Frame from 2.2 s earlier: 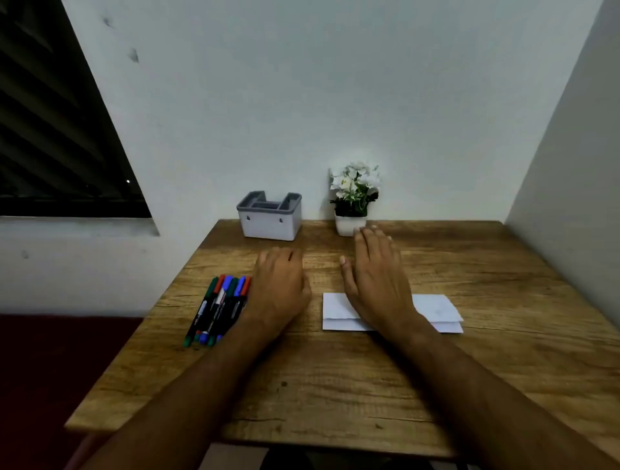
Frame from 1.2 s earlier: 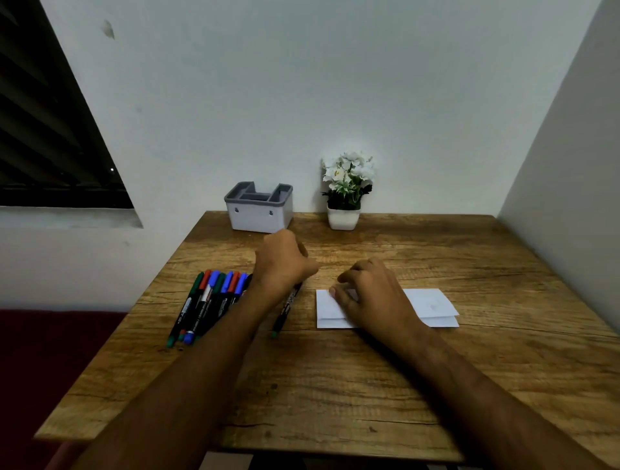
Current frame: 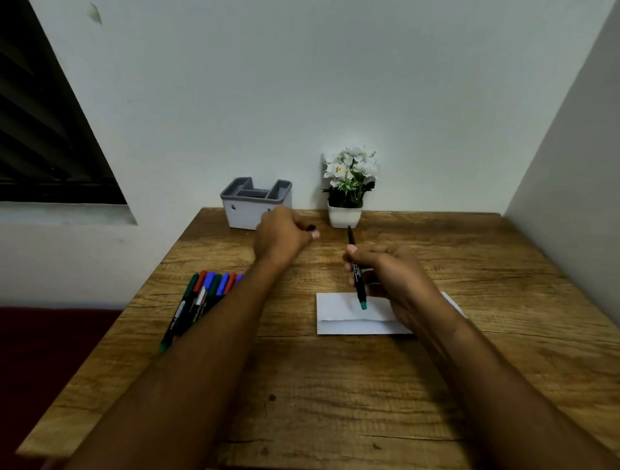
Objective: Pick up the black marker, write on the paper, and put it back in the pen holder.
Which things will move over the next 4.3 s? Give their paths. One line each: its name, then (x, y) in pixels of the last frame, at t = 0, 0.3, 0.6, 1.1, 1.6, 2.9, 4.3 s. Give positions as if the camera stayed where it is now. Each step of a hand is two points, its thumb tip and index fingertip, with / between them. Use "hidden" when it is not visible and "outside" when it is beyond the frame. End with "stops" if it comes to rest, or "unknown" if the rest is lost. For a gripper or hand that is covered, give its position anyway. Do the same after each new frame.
black marker with green end: (356, 271) (368, 280) (383, 262) (395, 308) (408, 268) (387, 293) (389, 293)
black marker cap: (310, 228) (317, 252) (316, 253) stops
folded white paper: (384, 315) (384, 315) (384, 315) (375, 314) (370, 287) (363, 274) (363, 274)
left hand: (318, 232)/(305, 227) (327, 257)/(314, 250) (334, 254)/(335, 242) (344, 301)/(352, 283) (343, 301)/(363, 278) (347, 297)/(367, 274) (348, 297)/(366, 274)
right hand: (350, 247)/(343, 257) (373, 252)/(363, 241) (371, 257)/(374, 253) (377, 333)/(382, 296) (396, 261)/(393, 241) (355, 310)/(349, 305) (355, 305)/(352, 305)

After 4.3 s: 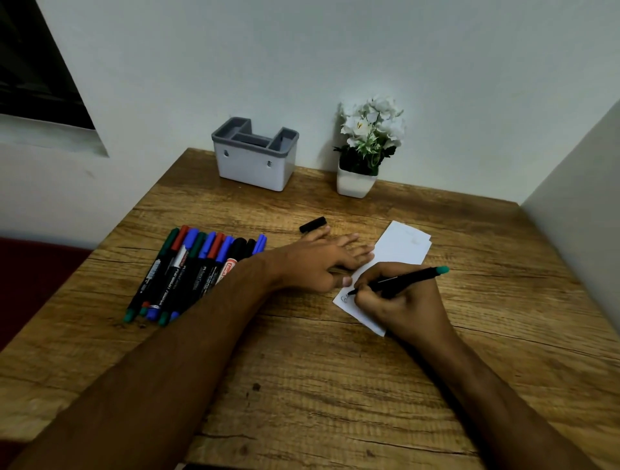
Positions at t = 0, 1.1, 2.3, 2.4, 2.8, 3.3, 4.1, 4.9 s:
black marker with green end: (400, 281) (400, 279) (402, 223) (401, 224) (402, 224) (391, 223) (299, 158) (281, 140)
black marker cap: (312, 225) (312, 225) (325, 218) (323, 215) (332, 206) (347, 212) (267, 120) (283, 115)
left hand: (350, 277)/(372, 253) (350, 277)/(372, 255) (326, 223)/(329, 220) (327, 219)/(328, 217) (327, 201)/(329, 198) (341, 215)/(345, 206) (275, 120)/(272, 118) (288, 118)/(279, 106)
right hand: (359, 288)/(356, 289) (363, 284)/(356, 285) (370, 221)/(368, 223) (373, 219)/(368, 219) (375, 215)/(377, 211) (365, 212)/(378, 219) (333, 182)/(333, 178) (278, 172)/(290, 166)

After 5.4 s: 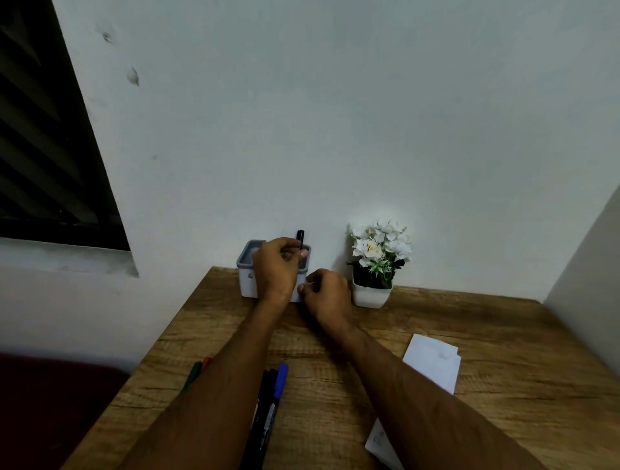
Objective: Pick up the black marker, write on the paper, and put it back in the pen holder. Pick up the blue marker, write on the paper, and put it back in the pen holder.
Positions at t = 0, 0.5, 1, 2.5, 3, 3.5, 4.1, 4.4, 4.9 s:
blue marker: (270, 416) (270, 416) (268, 425) (437, 370) (452, 390) (437, 402) (436, 404) (436, 403) (436, 396)
blue marker cap: (281, 380) (281, 380) (282, 389) (365, 344) (357, 348) stops
left hand: (303, 251)/(298, 243) (310, 293)/(306, 284) (298, 384)/(292, 359) (380, 353)/(366, 333) (376, 413)/(397, 379) (377, 419)/(396, 377) stops
right hand: (303, 283)/(309, 278) (304, 314)/(305, 310) (323, 359)/(321, 351) (434, 363)/(418, 336) (419, 390)/(418, 391) (405, 417)/(396, 412) (397, 422)/(394, 419) (398, 419)/(395, 417) (400, 410)/(393, 406)

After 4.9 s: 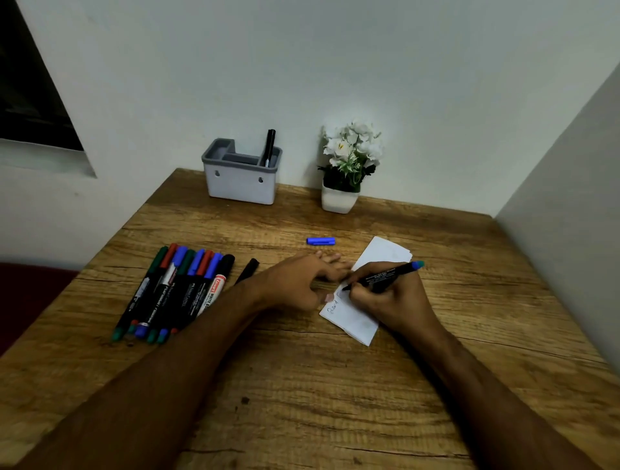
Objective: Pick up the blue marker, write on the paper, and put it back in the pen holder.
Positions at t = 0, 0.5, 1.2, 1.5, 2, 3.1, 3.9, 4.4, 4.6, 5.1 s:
blue marker: (386, 276) (387, 276) (386, 273) (399, 267) (401, 233) (392, 229) (378, 225) (311, 197) (288, 166) (270, 134)
blue marker cap: (321, 241) (321, 241) (321, 241) (321, 241) (328, 241) (326, 225) (340, 223) (302, 168) (288, 134) (274, 108)
left hand: (333, 297)/(354, 268) (331, 294)/(353, 265) (331, 297)/(351, 268) (330, 296)/(352, 262) (324, 236)/(329, 222) (321, 228)/(328, 219) (341, 222)/(342, 220) (301, 171)/(295, 150) (285, 163)/(279, 150) (272, 132)/(268, 124)
right hand: (353, 288)/(347, 284) (354, 286)/(349, 282) (355, 283)/(350, 280) (368, 273)/(359, 274) (371, 235)/(374, 233) (370, 224)/(363, 224) (355, 217)/(363, 228) (315, 212)/(312, 192) (292, 180)/(291, 165) (273, 138)/(271, 139)

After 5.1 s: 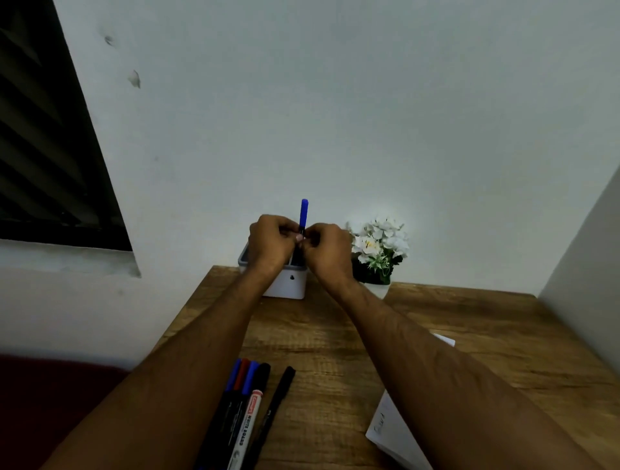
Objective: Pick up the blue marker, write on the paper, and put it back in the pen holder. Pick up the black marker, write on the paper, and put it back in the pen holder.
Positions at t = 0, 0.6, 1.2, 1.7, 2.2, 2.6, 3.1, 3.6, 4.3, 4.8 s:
blue marker: (300, 235) (305, 253) stops
blue marker cap: (303, 213) (307, 242) stops
black marker with green end: (269, 419) (269, 419) (260, 427) (332, 387) (369, 365) (399, 376) (434, 355) (460, 355) (437, 369) (435, 371)
black marker cap: (287, 378) (287, 378) hidden hidden (348, 330) (312, 298) (348, 337) (340, 344) stops
left hand: (302, 236)/(298, 228) (299, 264)/(297, 260) (305, 382)/(292, 357) (325, 332)/(328, 326) (350, 312)/(350, 315) (310, 279)/(316, 279) (364, 344)/(351, 328) (384, 405)/(391, 361) (382, 411)/(390, 367) (383, 412)/(391, 369)
right hand: (303, 239)/(301, 240) (309, 266)/(309, 259) (331, 321)/(329, 313) (338, 337)/(334, 345) (354, 344)/(352, 356) (389, 360)/(379, 375) (426, 338)/(408, 321) (429, 355)/(424, 357) (404, 383)/(399, 379) (402, 386)/(397, 383)

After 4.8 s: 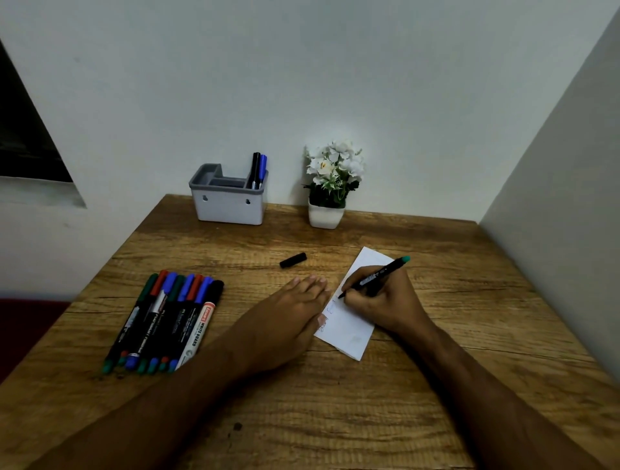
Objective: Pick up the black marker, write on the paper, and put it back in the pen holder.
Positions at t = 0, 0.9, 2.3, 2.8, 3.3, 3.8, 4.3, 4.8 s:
black marker with green end: (376, 276) (378, 272) (394, 250) (375, 246) (365, 254) (349, 253) (310, 236) (216, 170)
black marker cap: (293, 260) (293, 260) (293, 260) (304, 255) (309, 243) (319, 246) (281, 219) (211, 135)
left hand: (327, 312)/(337, 278) (326, 312)/(335, 279) (322, 296)/(331, 281) (307, 254)/(313, 246) (306, 240)/(304, 238) (316, 249)/(318, 245) (285, 233)/(285, 217) (218, 169)/(209, 157)
right hand: (347, 292)/(343, 290) (351, 286)/(346, 286) (366, 259)/(359, 259) (345, 249)/(345, 243) (342, 250)/(341, 246) (326, 248)/(333, 249) (291, 236)/(294, 223) (217, 193)/(219, 178)

